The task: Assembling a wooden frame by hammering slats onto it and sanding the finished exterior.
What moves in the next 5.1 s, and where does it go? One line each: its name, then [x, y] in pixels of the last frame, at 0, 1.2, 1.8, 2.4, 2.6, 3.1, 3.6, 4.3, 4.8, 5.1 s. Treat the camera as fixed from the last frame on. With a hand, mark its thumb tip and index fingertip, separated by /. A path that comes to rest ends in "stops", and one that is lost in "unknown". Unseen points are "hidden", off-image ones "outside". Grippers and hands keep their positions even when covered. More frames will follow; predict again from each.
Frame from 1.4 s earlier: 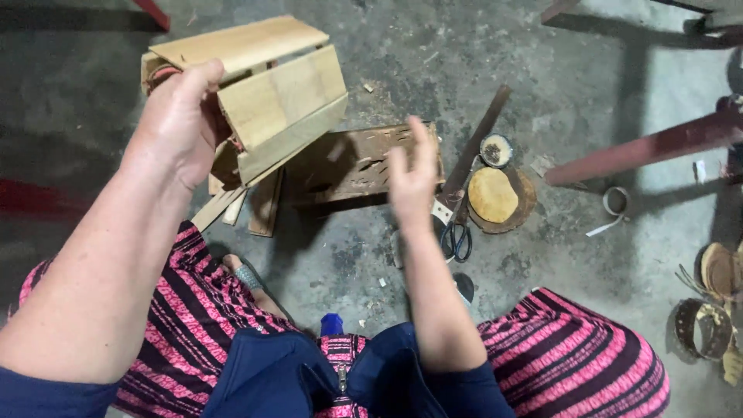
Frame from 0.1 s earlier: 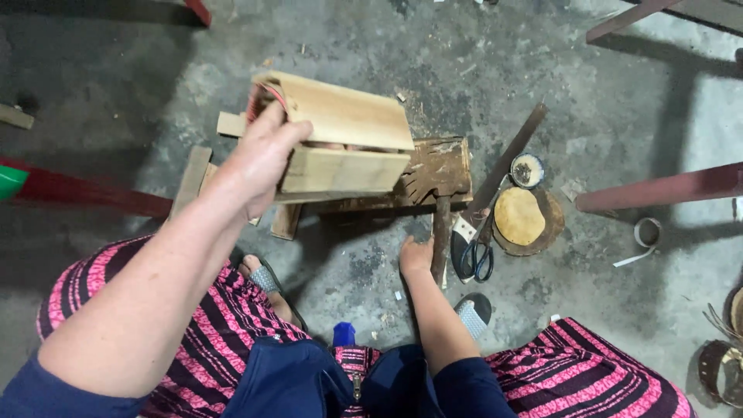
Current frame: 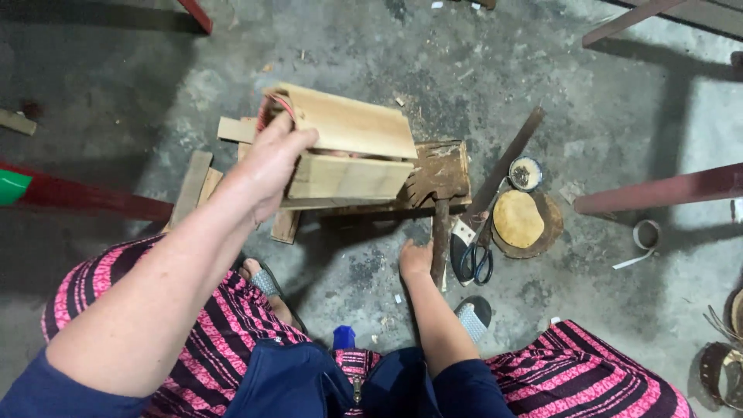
slatted wooden cylinder frame: [337, 147] [406, 191] [395, 193] [404, 180] [407, 175] [414, 187] [429, 187] [453, 186] [441, 185] [441, 183]
maroon sandpaper piece with white backing: hidden [456, 179] [464, 166] [457, 169] [496, 158] [425, 182] [528, 159] [559, 160] [546, 157] [545, 157]
left hand: [323, 141]/[308, 106] [395, 194]/[385, 165] [381, 196]/[374, 169] [389, 205]/[375, 161] [405, 224]/[398, 164] [418, 247]/[424, 195] [420, 253]/[430, 193] [391, 165]/[404, 164] [387, 181]/[395, 167] [387, 187]/[390, 173]
right hand: [413, 251]/[413, 245] [464, 212]/[462, 173] [468, 194]/[459, 164] [464, 198]/[450, 170] [501, 191]/[493, 155] [441, 219]/[413, 192] [532, 169]/[533, 164] [553, 163]/[553, 163] [541, 167]/[544, 158] [543, 167]/[542, 159]

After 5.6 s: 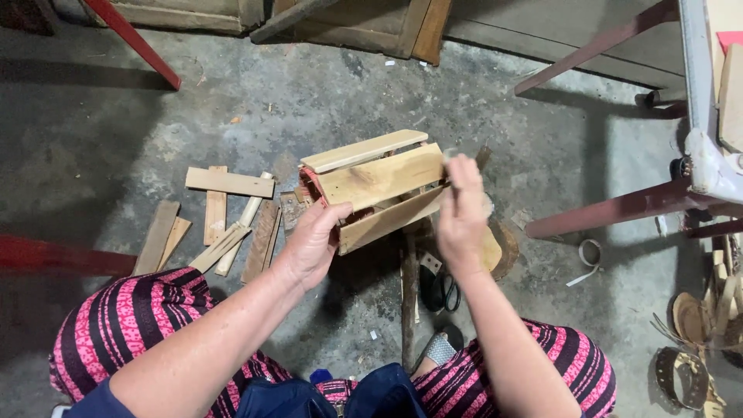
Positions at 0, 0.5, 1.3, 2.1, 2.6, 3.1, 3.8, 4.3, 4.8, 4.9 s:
slatted wooden cylinder frame: [376, 189] [377, 191] [379, 186] [376, 188] [370, 190] [368, 181] [376, 196] [386, 202] [414, 192] [419, 187]
maroon sandpaper piece with white backing: [452, 168] [415, 192] [387, 213] [452, 169] [445, 179] [407, 193] [402, 183] [476, 163] [506, 170] [513, 168]
left hand: [349, 207]/[350, 190] [351, 206]/[353, 189] [353, 212]/[353, 192] [371, 236]/[359, 192] [374, 246]/[366, 202] [368, 239]/[357, 196] [376, 259]/[379, 216] [378, 263]/[381, 221] [371, 266]/[392, 223] [377, 262]/[384, 213]
right hand: [448, 187]/[448, 158] [411, 216]/[397, 183] [383, 241]/[366, 213] [441, 186]/[435, 163] [433, 201]/[425, 173] [411, 213]/[406, 187] [413, 206]/[396, 183] [479, 182]/[480, 158] [495, 173]/[502, 159] [501, 174]/[510, 157]

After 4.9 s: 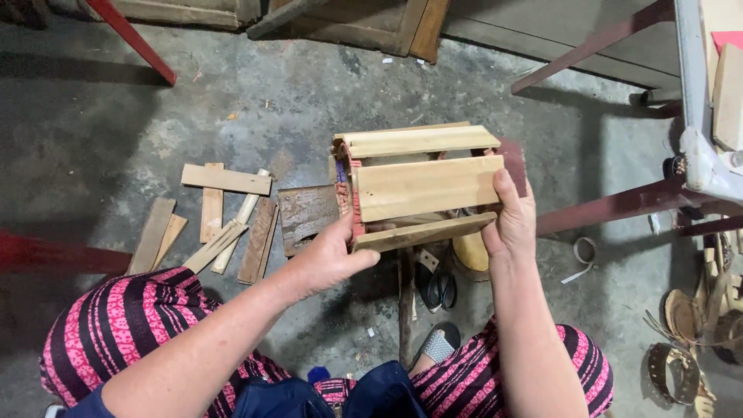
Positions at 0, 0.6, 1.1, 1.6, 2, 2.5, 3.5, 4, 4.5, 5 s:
slatted wooden cylinder frame: [418, 186] [398, 198] [384, 199] [365, 199] [362, 206] [367, 203] [366, 203] [402, 197] [399, 189] [395, 191]
maroon sandpaper piece with white backing: [512, 167] [490, 168] [470, 170] [443, 163] [421, 175] [385, 196] [434, 172] [482, 166] [486, 171] [479, 161]
left hand: [375, 260]/[382, 211] [326, 180]/[349, 173] [328, 187]/[336, 175] [345, 202]/[344, 184] [340, 205]/[340, 189] [341, 205]/[341, 185] [352, 208]/[350, 186] [370, 237]/[373, 208] [343, 193]/[352, 186] [347, 199]/[355, 185]
right hand: [499, 174]/[509, 157] [475, 184]/[487, 163] [460, 189]/[467, 169] [445, 191]/[442, 161] [427, 203]/[418, 170] [392, 224]/[379, 194] [440, 196]/[425, 171] [490, 174]/[479, 165] [487, 177]/[482, 180] [490, 166]/[481, 167]

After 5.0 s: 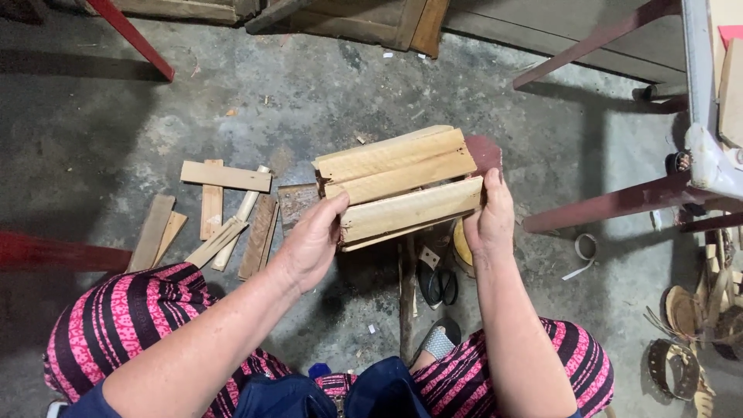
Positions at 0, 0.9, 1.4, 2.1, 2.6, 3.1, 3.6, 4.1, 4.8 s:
slatted wooden cylinder frame: [398, 188] [380, 187] [376, 192] [400, 196] [422, 181] [400, 189] [375, 186] stops
maroon sandpaper piece with white backing: [484, 158] [376, 198] [424, 174] [480, 160] [518, 167] [492, 169] [419, 180] [383, 200] [383, 205]
left hand: [350, 196]/[358, 182] [349, 203]/[349, 192] [351, 204]/[358, 193] [375, 232]/[385, 223] [378, 235]/[375, 217] [352, 199]/[353, 182] [366, 210]/[356, 183] [367, 208]/[356, 183] [372, 218]/[361, 186]
right hand: [495, 164]/[486, 164] [390, 224]/[373, 201] [430, 204]/[421, 170] [489, 175]/[487, 164] [507, 176]/[513, 159] [483, 182]/[490, 166] [420, 206]/[408, 176] [389, 225]/[375, 202] [386, 234]/[369, 214]

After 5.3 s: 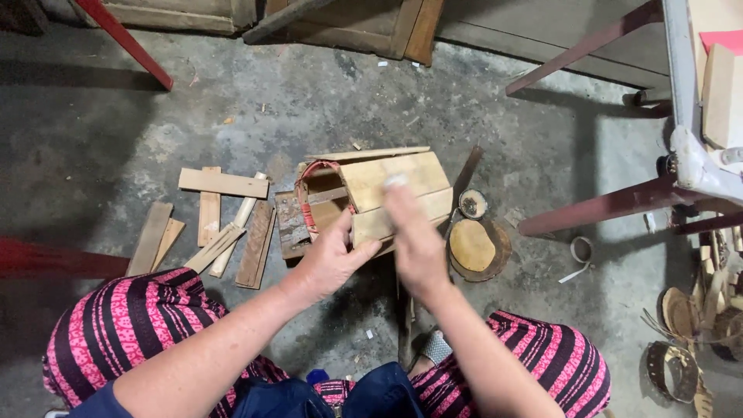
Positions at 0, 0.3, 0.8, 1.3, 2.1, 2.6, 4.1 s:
slatted wooden cylinder frame: [375, 196] [375, 203] [376, 200] [396, 203] [416, 190] [411, 197] [366, 206]
maroon sandpaper piece with white backing: [396, 189] [406, 182] [417, 179] [479, 170] [515, 174] [516, 177] [378, 201]
left hand: [382, 249]/[378, 211] [380, 246]/[377, 208] [375, 225]/[373, 198] [374, 236]/[377, 202] [364, 240]/[368, 207] [316, 167]/[348, 175] [342, 201]/[357, 198]
right hand: [401, 221]/[382, 196] [411, 213]/[393, 188] [418, 211]/[407, 181] [492, 177]/[484, 170] [494, 183]/[505, 172] [492, 192]/[508, 177] [376, 239]/[358, 214]

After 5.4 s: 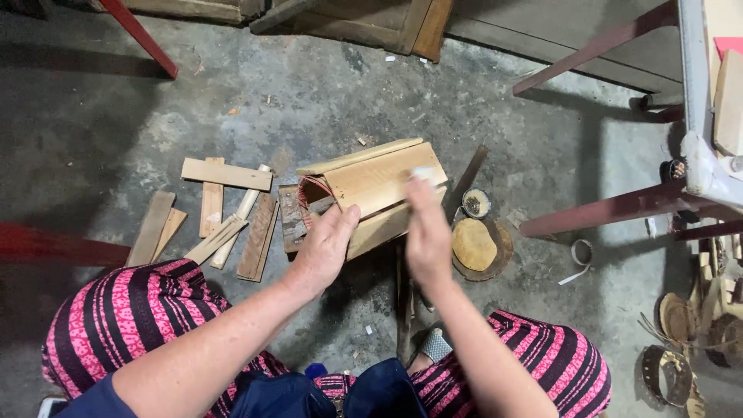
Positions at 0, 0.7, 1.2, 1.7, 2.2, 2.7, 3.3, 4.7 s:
slatted wooden cylinder frame: [374, 195] [375, 196] [375, 198] [374, 202] [381, 205] [399, 202] stops
maroon sandpaper piece with white backing: [420, 179] [412, 182] [393, 188] [447, 165] [466, 193] [486, 194] [483, 196] hidden
left hand: [354, 209]/[369, 206] [351, 201]/[371, 199] [346, 204]/[368, 199] [343, 201]/[359, 197] [316, 172]/[342, 177] [385, 253]/[371, 197] [381, 269]/[365, 196] [364, 245]/[362, 162]
right hand: [416, 208]/[403, 183] [408, 218]/[394, 190] [392, 226]/[376, 200] [453, 196]/[447, 167] [443, 196]/[454, 173] [468, 189]/[474, 172] [470, 188]/[473, 175] [469, 185]/[469, 179]

